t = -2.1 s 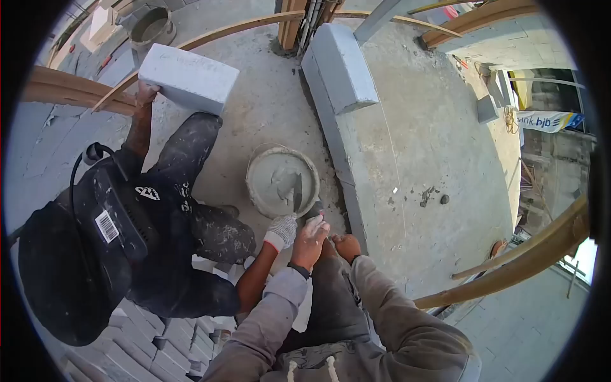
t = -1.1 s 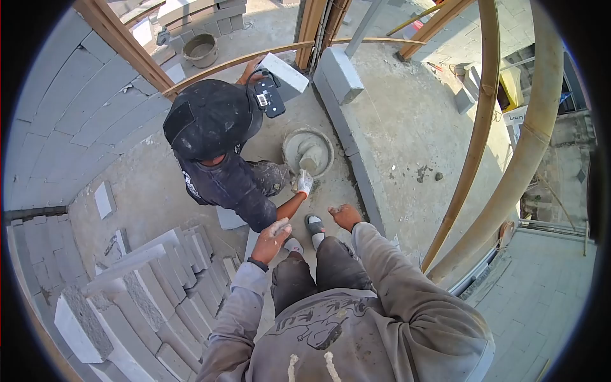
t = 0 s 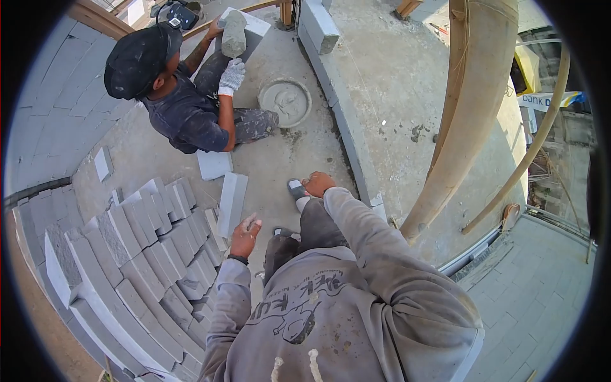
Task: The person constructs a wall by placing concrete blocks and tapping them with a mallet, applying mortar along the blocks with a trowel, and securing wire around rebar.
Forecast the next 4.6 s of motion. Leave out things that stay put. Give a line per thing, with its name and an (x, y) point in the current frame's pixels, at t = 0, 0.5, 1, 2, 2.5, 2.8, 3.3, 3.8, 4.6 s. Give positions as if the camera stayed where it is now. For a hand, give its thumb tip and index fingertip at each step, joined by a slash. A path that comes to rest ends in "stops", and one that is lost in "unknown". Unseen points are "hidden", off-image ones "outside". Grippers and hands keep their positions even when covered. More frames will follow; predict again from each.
left hand: (258, 221)/(253, 216) (239, 274)/(236, 268) (236, 275)/(233, 269) (251, 204)/(251, 207) (245, 205)/(246, 210) (257, 189)/(257, 195) (259, 179)/(257, 185) stops
right hand: (303, 181)/(311, 181) (298, 219)/(308, 216) (331, 256)/(338, 256) (295, 59)/(301, 50) (317, 53)/(328, 50) (334, 123)/(347, 125) (359, 210)/(366, 207) (344, 134)/(357, 134) (354, 155)/(367, 152)

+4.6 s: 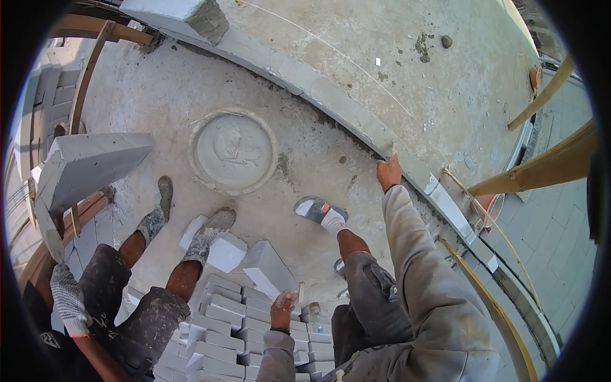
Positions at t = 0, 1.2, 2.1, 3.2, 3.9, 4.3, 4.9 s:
left hand: (288, 296)/(289, 291) (291, 298)/(293, 294) (311, 355)/(310, 349) (385, 361)/(385, 355) (418, 359)/(420, 354) (424, 363)/(426, 358) (433, 350)/(433, 346)
right hand: (382, 162)/(397, 144) (393, 168)/(399, 148) (312, 306)/(318, 295) (298, 375)/(297, 371) (345, 373)/(344, 373) (370, 371)/(369, 370) (371, 376)/(370, 375)

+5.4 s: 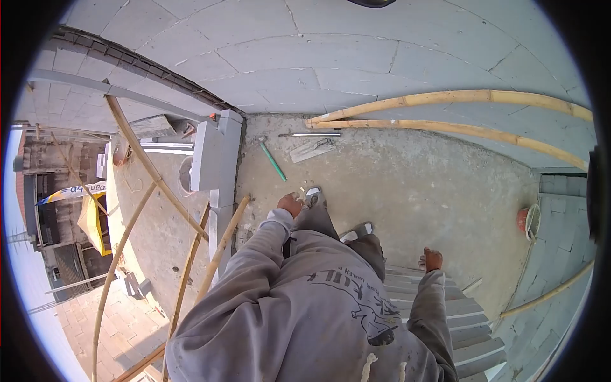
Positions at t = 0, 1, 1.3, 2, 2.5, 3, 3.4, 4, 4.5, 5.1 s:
green-handled hammer: (272, 159) (272, 159) (272, 159) (252, 156) (251, 203) (245, 180) (250, 193) (245, 195) (257, 200) (271, 228)
left hand: (302, 202)/(297, 196) (266, 261)/(268, 264) (294, 237)/(299, 240) (276, 249)/(283, 249) (306, 256)/(313, 256) (363, 243)/(365, 239) (344, 270)/(347, 268) (359, 254)/(359, 249) (380, 261)/(381, 258) (386, 256)/(385, 255)
right hand: (426, 247)/(425, 252) (297, 144)/(305, 139) (270, 164)/(274, 158) (253, 149)/(254, 146) (246, 182)/(248, 181) (241, 171)/(241, 168) (244, 180)/(242, 176) (242, 185)/(239, 181) (255, 192)/(251, 187) (266, 219)/(262, 215)

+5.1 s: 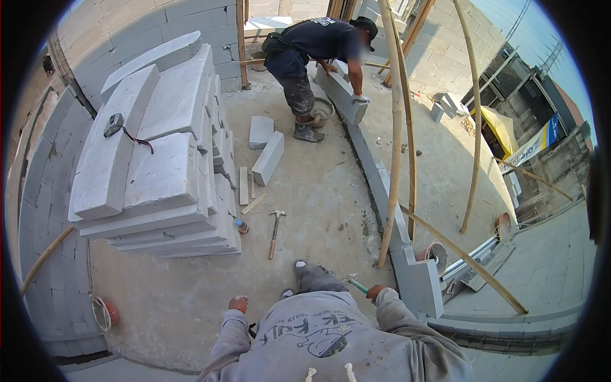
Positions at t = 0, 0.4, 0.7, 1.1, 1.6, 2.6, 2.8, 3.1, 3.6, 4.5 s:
green-handled hammer: (357, 285) (362, 276) (362, 264) (363, 256) (362, 265) (381, 229) (380, 211) (370, 179) (355, 147) (354, 190)
left hand: (246, 298)/(247, 297) (243, 281)/(241, 279) (253, 264)/(252, 265) (261, 257)/(260, 259) (257, 228)/(256, 229) (317, 170)/(312, 172) (329, 150)/(325, 154) (327, 128)/(325, 132) (324, 107)/(321, 111) (341, 138)/(340, 141)
right hand: (366, 299)/(370, 298) (370, 285)/(373, 282) (371, 275)/(372, 272) (374, 270)/(374, 267) (370, 278)/(371, 275) (388, 229)/(389, 233) (389, 217)/(388, 217) (377, 178)/(378, 181) (364, 138)/(365, 142) (353, 176)/(356, 179)

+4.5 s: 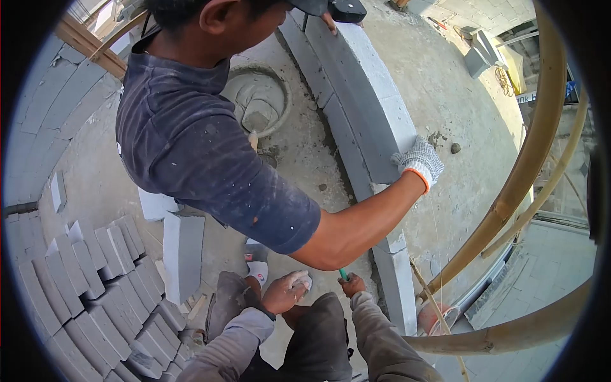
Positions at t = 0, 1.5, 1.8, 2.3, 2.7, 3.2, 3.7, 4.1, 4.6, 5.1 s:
green-handled hammer: (343, 274) (331, 257) stops
left hand: (307, 285)/(305, 275) (290, 300)/(292, 288) (325, 294)/(328, 290) (363, 132)/(359, 133) (331, 79)/(333, 85) (327, 78)/(331, 88) (326, 78)/(331, 86) (323, 85)/(328, 91) (322, 6)/outside (306, 5)/outside
right hand: (341, 279)/(347, 281) (364, 77)/(383, 67) (356, 65)/(377, 56) (352, 58)/(377, 54) (355, 61)/(376, 53) (356, 62)/(378, 50) (356, 60)/(380, 48) (354, 59)/(376, 46) stops

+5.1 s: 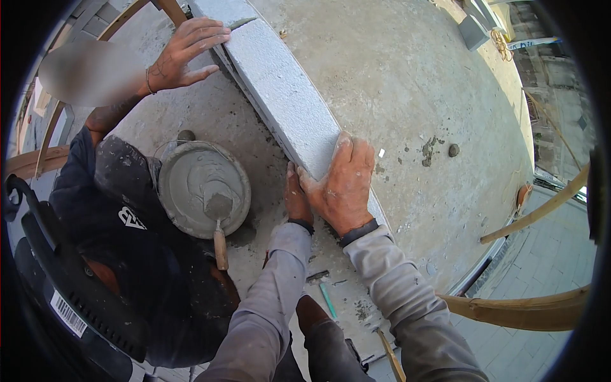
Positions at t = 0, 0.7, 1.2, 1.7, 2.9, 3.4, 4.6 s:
left hand: (214, 61)/(229, 37) (295, 171)/(302, 166) (288, 170)/(293, 166) (295, 178)/(299, 173) (297, 178)/(293, 163) (355, 203)/(300, 172) (399, 294)/(404, 282)
right hand: (308, 173)/(342, 136) (310, 185)/(354, 142) (332, 217)/(388, 175) (369, 272)/(394, 253) (369, 275)/(389, 257) (383, 312)/(384, 307) (327, 305)/(328, 306)

